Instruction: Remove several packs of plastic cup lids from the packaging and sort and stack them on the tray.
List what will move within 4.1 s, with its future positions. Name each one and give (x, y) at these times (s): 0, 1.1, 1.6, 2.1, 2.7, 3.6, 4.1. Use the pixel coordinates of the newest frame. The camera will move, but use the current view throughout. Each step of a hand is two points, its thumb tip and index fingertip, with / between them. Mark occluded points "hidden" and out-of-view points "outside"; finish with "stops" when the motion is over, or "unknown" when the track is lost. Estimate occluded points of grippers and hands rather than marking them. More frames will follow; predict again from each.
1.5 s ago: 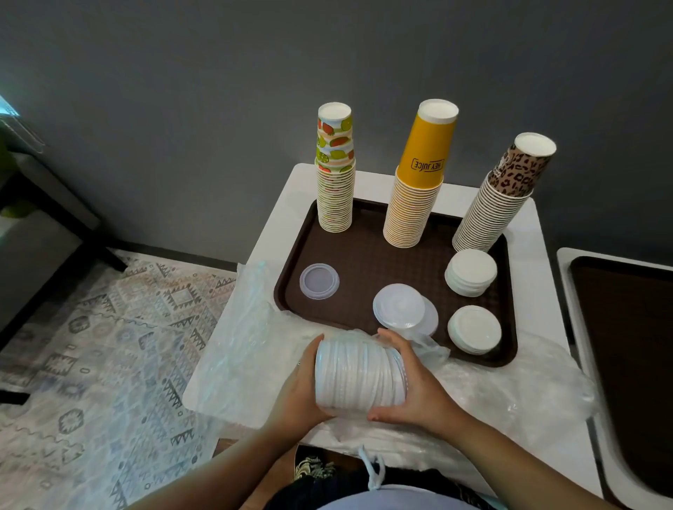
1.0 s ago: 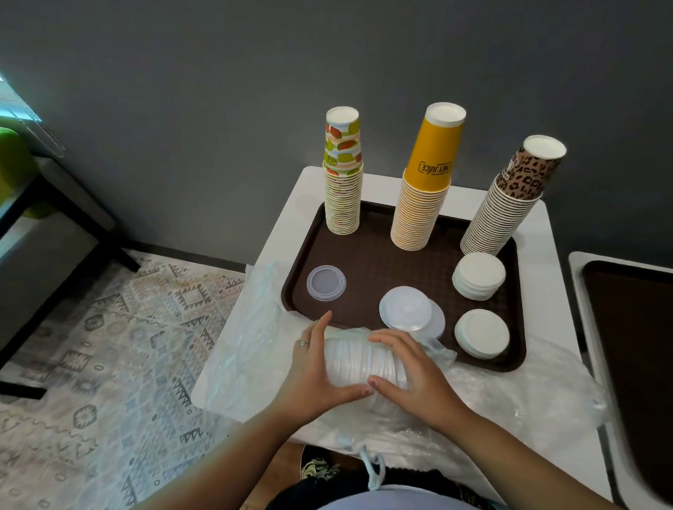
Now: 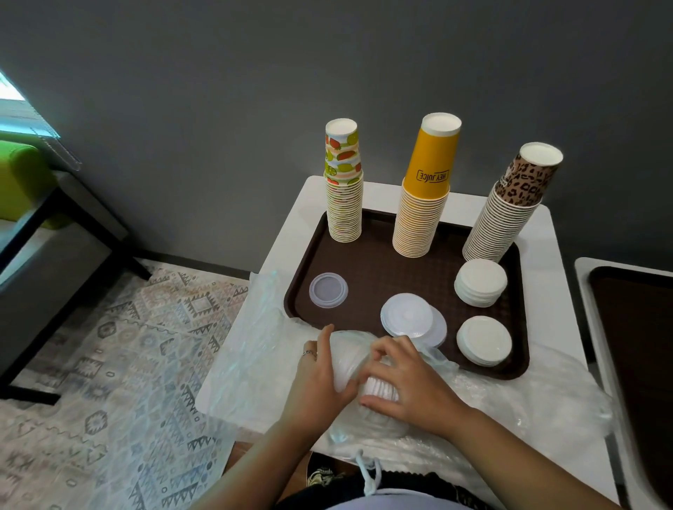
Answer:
stack of large translucent lids: (352, 360) (349, 293) (396, 288) (478, 282) (500, 289) (460, 301) (465, 300)
stack of large translucent lids: (339, 353) (333, 279) (392, 266) (480, 260) (502, 269) (445, 283) (435, 258)
stack of large translucent lids: (384, 393) (398, 402) stops
few loose translucent lids: (411, 319) (411, 319) (412, 315) (412, 313) (417, 312) (407, 298) (407, 298)
left hand: (362, 374)/(331, 322) (360, 315)/(320, 272) (401, 328)/(394, 263) (420, 303)/(399, 256) (423, 341)/(422, 288) (452, 324)/(471, 253) (444, 291)/(450, 240)
right hand: (356, 397)/(358, 378) (369, 296)/(367, 276) (416, 277)/(380, 262) (517, 265)/(470, 246) (543, 277)/(484, 259) (472, 285)/(435, 276) (486, 286)/(446, 275)

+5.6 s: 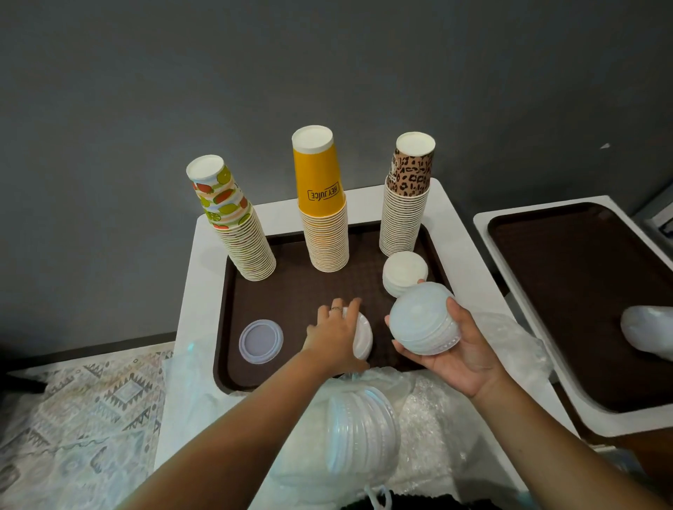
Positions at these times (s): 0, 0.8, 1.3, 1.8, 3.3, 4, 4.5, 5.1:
stack of large translucent lids: (425, 319) (368, 268) (330, 283) stops
stack of large translucent lids: (354, 336) (341, 341) stops
stack of large translucent lids: (373, 430) (373, 430) (373, 430) (373, 430) (373, 430) (352, 430) (296, 406) (339, 323)
stack of large translucent lids: (343, 431) (343, 431) (343, 431) (343, 431) (343, 431) (333, 433) (286, 421) (311, 332)
clear plastic lid bag: (336, 433) (336, 433) (336, 433) (336, 433) (342, 432) (336, 447) (327, 449) (331, 439)
left hand: (367, 364)/(357, 296) (350, 266)/(354, 262) (312, 272)/(317, 273) (318, 273)/(313, 272) (360, 414)/(332, 382) (337, 443)/(321, 379) (287, 415)/(276, 357) (338, 347)/(294, 280)
right hand: (447, 308)/(407, 286) (367, 245)/(353, 235) (337, 273)/(338, 265) (353, 278)/(344, 258) (366, 386)/(372, 394) (349, 449)/(343, 401) (351, 433)/(353, 401) (326, 333)/(333, 285)

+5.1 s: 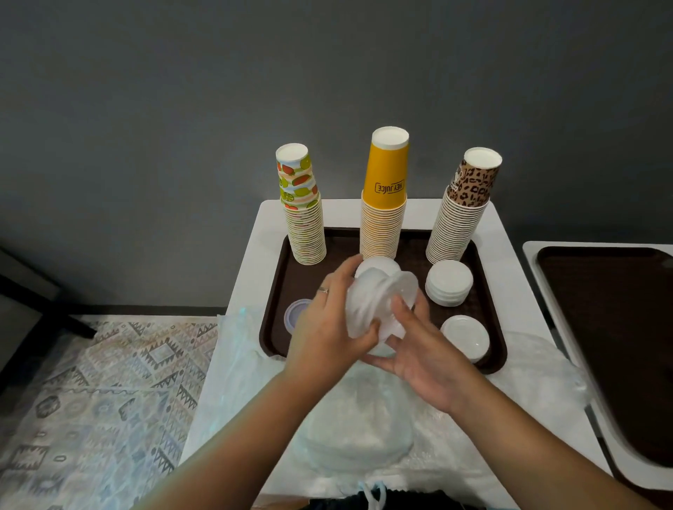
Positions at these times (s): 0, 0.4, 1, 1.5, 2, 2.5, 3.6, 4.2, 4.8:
stack of large translucent lids: (391, 301) (409, 319) (427, 307) (452, 308) (452, 312) (428, 310) (381, 327) (381, 331) (383, 326)
stack of large translucent lids: (366, 303) (388, 312) (387, 289) (383, 266) (385, 270) stops
left hand: (388, 321)/(360, 254) (399, 351)/(397, 278) (407, 320)/(397, 253) (394, 285)/(366, 235) (404, 295)/(363, 238) (394, 274)/(380, 246) (377, 310)/(365, 301) (379, 316)/(364, 309) (372, 302)/(353, 290)
right hand: (387, 298)/(389, 269) (410, 307)/(384, 293) (437, 299)/(396, 291) (466, 293)/(426, 294) (465, 297)/(427, 299) (440, 286)/(406, 293) (392, 322)/(395, 307) (392, 327)/(396, 312) (402, 335)/(409, 326)

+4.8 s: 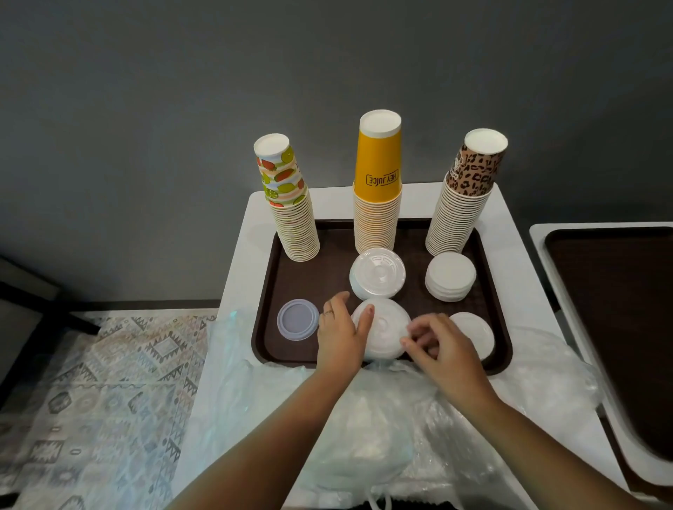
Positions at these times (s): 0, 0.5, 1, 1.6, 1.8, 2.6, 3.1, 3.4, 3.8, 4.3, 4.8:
clear plastic lid bag: (360, 429) (345, 439) (320, 368) (369, 341) (359, 364) (384, 402) (391, 408) (377, 418) (368, 411) (366, 412) (375, 417)
left hand: (367, 304)/(347, 291) (357, 348)/(345, 347) (307, 329)/(317, 314) (255, 319)/(273, 324) (313, 329)/(287, 276) (271, 428)/(304, 405) (377, 452)/(364, 371) (371, 449)/(361, 382) (367, 443)/(350, 389) (342, 444)/(328, 384) (334, 436)/(327, 380)
right hand: (399, 341)/(407, 331) (367, 399)/(364, 396) (319, 344)/(331, 294) (426, 305)/(412, 305) (403, 324)/(398, 328) (466, 377)/(453, 385) (451, 391)/(441, 388) (398, 393)/(396, 358) (386, 413)/(385, 385) (413, 409)/(422, 385) (425, 409)/(420, 374)

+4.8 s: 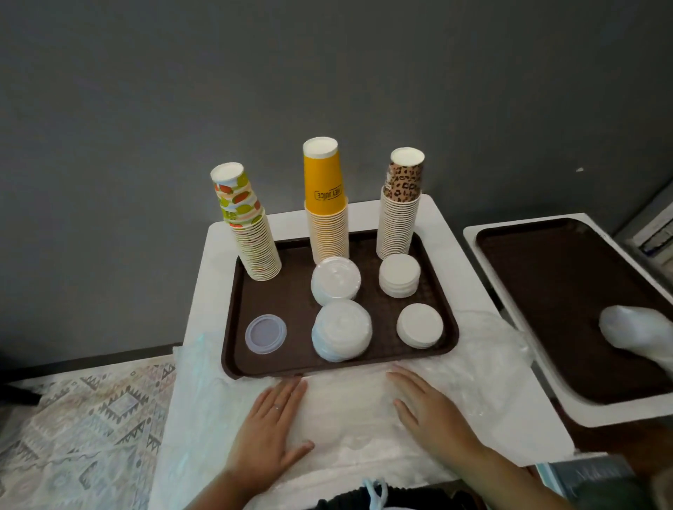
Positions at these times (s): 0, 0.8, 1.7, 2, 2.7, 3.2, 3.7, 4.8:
clear plastic lid bag: (350, 408) (362, 439) stops
clear plastic lid bag: (641, 332) (641, 332) (631, 357) (608, 352) (553, 289) (421, 314) (330, 320) (313, 309)
stack of small translucent lids: (624, 327) (624, 327) (636, 349) (608, 346) (551, 257) (436, 264) (347, 347) (325, 353)
left hand: (314, 432)/(302, 384) (600, 325)/(583, 291) (653, 366)/(643, 320) (661, 352)/(621, 319) (590, 237)/(538, 237) (489, 323)/(432, 275) (293, 304)/(283, 311) (287, 295)/(290, 283)
right hand: (394, 391)/(387, 361) (635, 329)/(627, 319) (651, 371)/outside (663, 357)/(670, 335) (634, 267)/(625, 280) (418, 288)/(412, 287) (344, 260)/(345, 287) (367, 271)/(369, 268)

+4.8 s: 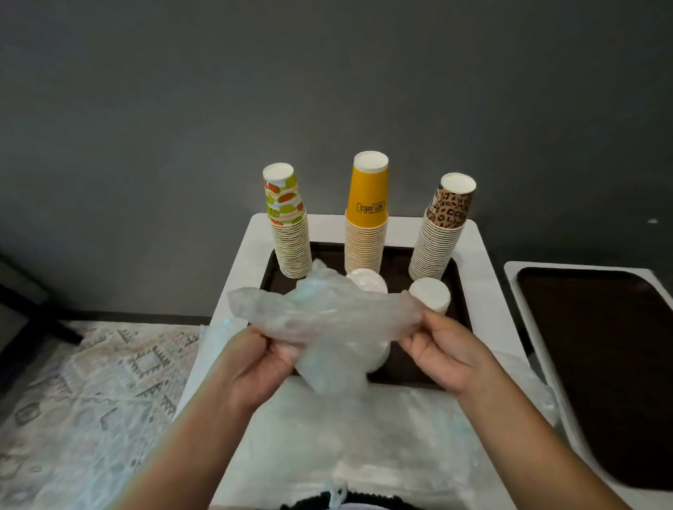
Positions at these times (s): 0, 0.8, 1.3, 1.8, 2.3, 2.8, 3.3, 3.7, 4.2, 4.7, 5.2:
clear plastic lid bag: (331, 319) (289, 365) (299, 385) (309, 401) (313, 400) (327, 396) (323, 395) (330, 409) (317, 417) stops
stack of small translucent lids: (334, 368) (279, 399) (312, 400) (325, 412) (325, 411) (329, 409) (329, 403) (338, 415) (333, 406) (341, 411) (346, 413)
left hand: (308, 305)/(313, 292) (239, 348)/(250, 330) (269, 357)/(277, 353) (273, 382)/(269, 382) (305, 381)/(308, 376) (297, 392)/(292, 392) (315, 421)/(316, 363) (324, 437)/(323, 387) (324, 440)/(319, 365) (335, 443)/(346, 378) (337, 447)/(345, 378)
right hand: (390, 298)/(393, 294) (313, 372)/(318, 367) (341, 389)/(340, 391) (354, 397)/(353, 381) (352, 387)/(348, 377) (362, 388)/(362, 383) (357, 403)/(381, 367) (327, 449)/(351, 377) (335, 422)/(354, 369) (335, 424)/(342, 385) (334, 426)/(341, 383)

